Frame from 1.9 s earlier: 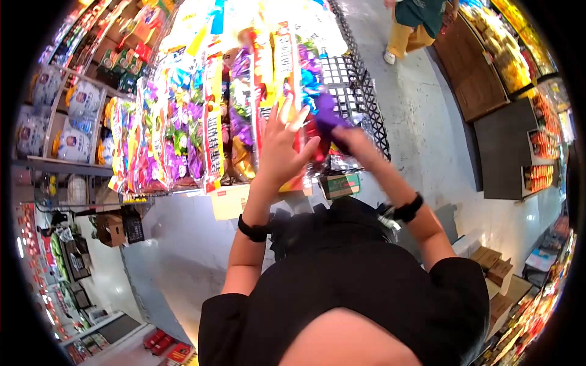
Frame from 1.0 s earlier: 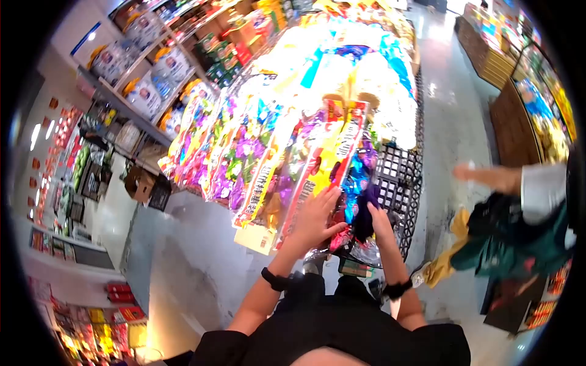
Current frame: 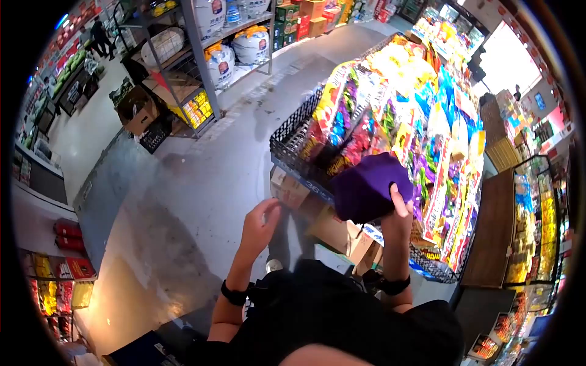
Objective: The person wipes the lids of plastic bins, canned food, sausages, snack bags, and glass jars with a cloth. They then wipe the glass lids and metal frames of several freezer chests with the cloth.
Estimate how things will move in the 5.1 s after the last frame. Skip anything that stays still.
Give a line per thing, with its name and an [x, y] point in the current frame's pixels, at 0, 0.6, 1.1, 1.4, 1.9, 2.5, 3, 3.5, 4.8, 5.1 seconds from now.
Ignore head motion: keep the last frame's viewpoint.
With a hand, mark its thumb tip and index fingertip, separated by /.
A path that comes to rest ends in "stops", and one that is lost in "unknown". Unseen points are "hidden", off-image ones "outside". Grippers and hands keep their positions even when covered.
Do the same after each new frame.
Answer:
purple cloth: [371, 187] [334, 119] [325, 116] [309, 103] [345, 95] [319, 101] [343, 95] [343, 117] [340, 100] [351, 89]
long multicolored snack bag: [334, 112] [336, 102] [333, 104] [319, 102] [316, 106] [310, 104] [314, 106] [315, 105] [335, 121] [335, 114]
left hand: [276, 208]/[277, 201] [324, 120]/[326, 109] [308, 125]/[320, 102] [298, 110]/[309, 87] [295, 106]/[304, 89] [303, 108]/[308, 87] [303, 108]/[308, 86] [301, 104]/[302, 85] [332, 131]/[345, 124] [332, 127]/[342, 120]
right hand: [392, 188]/[389, 174] [320, 133]/[327, 118] [320, 128]/[327, 120] [299, 114]/[308, 101] [340, 93]/[345, 96] [308, 112]/[317, 104] [338, 92]/[343, 97] [337, 112]/[339, 127] [331, 110]/[331, 102] [338, 96]/[343, 94]

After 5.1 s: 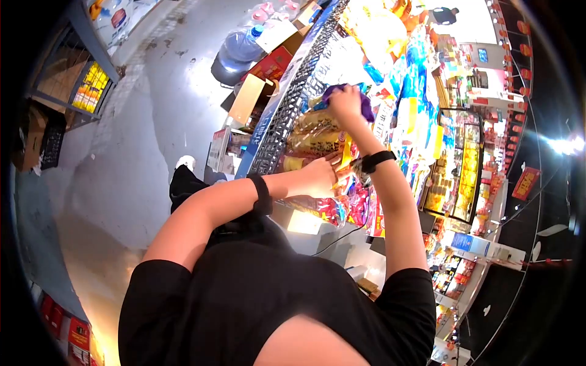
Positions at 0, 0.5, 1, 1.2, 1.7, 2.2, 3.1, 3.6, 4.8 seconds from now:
purple cloth: [350, 101] [350, 106] [349, 127] [348, 147] [324, 202] [363, 230] [368, 158] [318, 198] [357, 218]
long multicolored snack bag: [328, 139] [326, 143] [324, 147] [321, 163] [339, 146] [353, 160] [333, 144] [319, 139] [340, 146]
left hand: [341, 189]/[348, 172] [339, 189]/[350, 170] [337, 195]/[349, 177] [337, 141]/[343, 135] [331, 186]/[340, 175] [373, 180]/[378, 177] [326, 197]/[345, 167] [310, 187]/[329, 156] [351, 195]/[357, 196]
right hand: [330, 106]/[335, 100] [334, 116]/[335, 105] [332, 142]/[335, 130] [319, 169]/[321, 164] [305, 214]/[304, 197] [374, 243]/[382, 234] [353, 154]/[356, 147] [306, 204]/[304, 198] [361, 219]/[360, 213]

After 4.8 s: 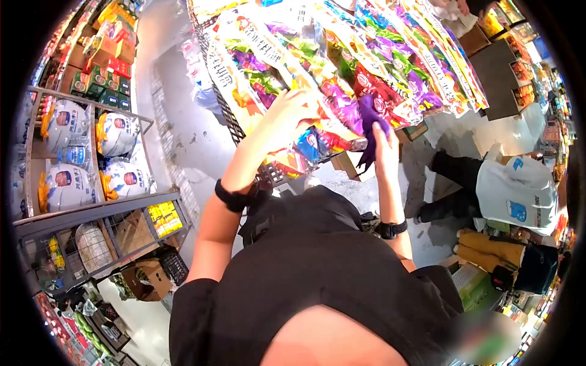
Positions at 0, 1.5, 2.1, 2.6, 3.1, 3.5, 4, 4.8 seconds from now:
purple cloth: [371, 126] [363, 130] [350, 132] [302, 159] [303, 176] [280, 173] [223, 179] [187, 195]
long multicolored snack bag: [256, 96] [256, 96] [256, 96] [245, 102] [280, 105] [282, 102] [277, 101] [277, 101]
long multicolored snack bag: [307, 82] [311, 94] [306, 93] [283, 91] [290, 103] stops
left hand: [309, 123]/[317, 116] [304, 120]/[305, 114] [299, 120]/[299, 113] [268, 118]/[273, 106] [281, 132]/[278, 106] [280, 132]/[279, 107] [204, 172]/[215, 157] [181, 190]/[191, 179]
right hand: [374, 123]/[372, 117] [370, 124]/[361, 116] [355, 137]/[350, 121] [296, 187]/[282, 167] [308, 187]/[290, 179] [277, 188]/[268, 178] [221, 153]/[209, 146] [221, 173]/[218, 155]

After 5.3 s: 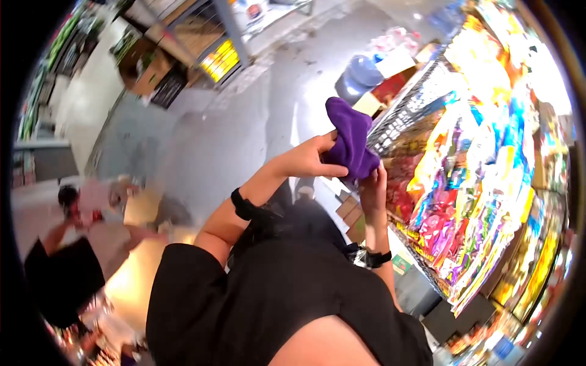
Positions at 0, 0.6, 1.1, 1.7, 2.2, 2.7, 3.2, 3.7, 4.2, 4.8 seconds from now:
purple cloth: [351, 142] [201, 254] [137, 286] [81, 266] [86, 301] [104, 327] [120, 350] [120, 355] [115, 360] [108, 357]
left hand: [342, 174]/[353, 157] [206, 284]/[202, 277] [133, 292]/[137, 289] [84, 275]/[85, 275] [89, 308]/[89, 307] [106, 329]/[110, 332] [122, 351]/[125, 356] [121, 355]/[124, 359] [116, 361]/[119, 364] [110, 358]/[111, 360]
right hand: [381, 158]/[362, 150] [220, 248]/[225, 242] [140, 283]/[142, 276] [81, 263]/[82, 260] [82, 298]/[84, 297] [100, 324]/[101, 324] [118, 349]/[120, 350] [118, 353]/[119, 354] [114, 359]/[115, 360] [107, 356]/[108, 356]

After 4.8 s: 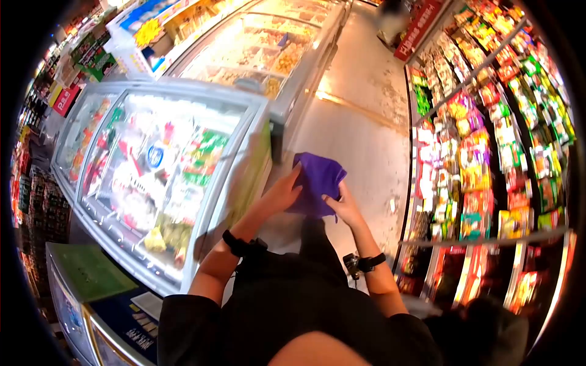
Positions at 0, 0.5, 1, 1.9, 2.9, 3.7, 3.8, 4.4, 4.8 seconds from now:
purple cloth: [317, 184] [313, 67] [322, 38] [327, 10] [307, 1] [321, 2] [327, 5] [318, 8] [331, 9]
left hand: [301, 187]/[297, 159] [306, 75]/[294, 62] [321, 39]/[311, 33] [323, 5]/[320, 5] [310, 2]/outside [322, 4]/[318, 1] [331, 7]/[326, 4] [322, 11]/[316, 8] [333, 12]/[331, 10]
right hand: [323, 196]/[328, 174] [321, 64]/[319, 55] [330, 41]/[323, 35] [333, 12]/[334, 14] [309, 1]/outside [323, 3]/[319, 0] [330, 7]/[326, 4] [323, 9]/[317, 7] [334, 9]/[332, 9]

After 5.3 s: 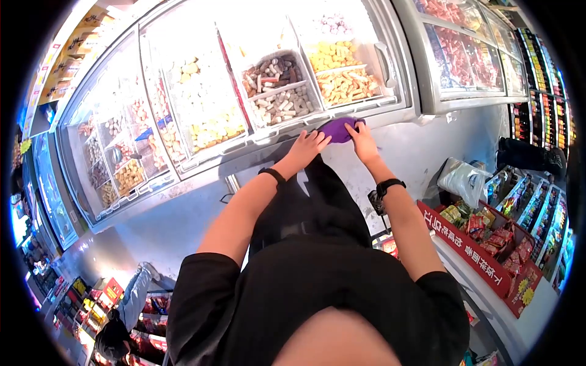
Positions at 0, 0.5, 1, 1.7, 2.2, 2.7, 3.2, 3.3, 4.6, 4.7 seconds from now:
purple cloth: [338, 130] [262, 152] [301, 139] [291, 117] [277, 61] [314, 112] [284, 139] [285, 139] [270, 72] [275, 87]
left hand: [315, 148]/[329, 138] [248, 168]/[253, 155] [303, 156]/[300, 133] [293, 131]/[288, 113] [282, 72]/[275, 56] [318, 131]/[320, 114] [277, 159]/[283, 152] [279, 160]/[285, 152] [257, 73]/[249, 63] [269, 92]/[264, 79]
right hand: [356, 140]/[345, 127] [278, 154]/[266, 145] [331, 144]/[321, 130] [308, 132]/[302, 114] [297, 65]/[291, 50] [332, 119]/[331, 110] [301, 152]/[296, 144] [304, 150]/[298, 143] [283, 76]/[276, 59] [289, 92]/[282, 73]

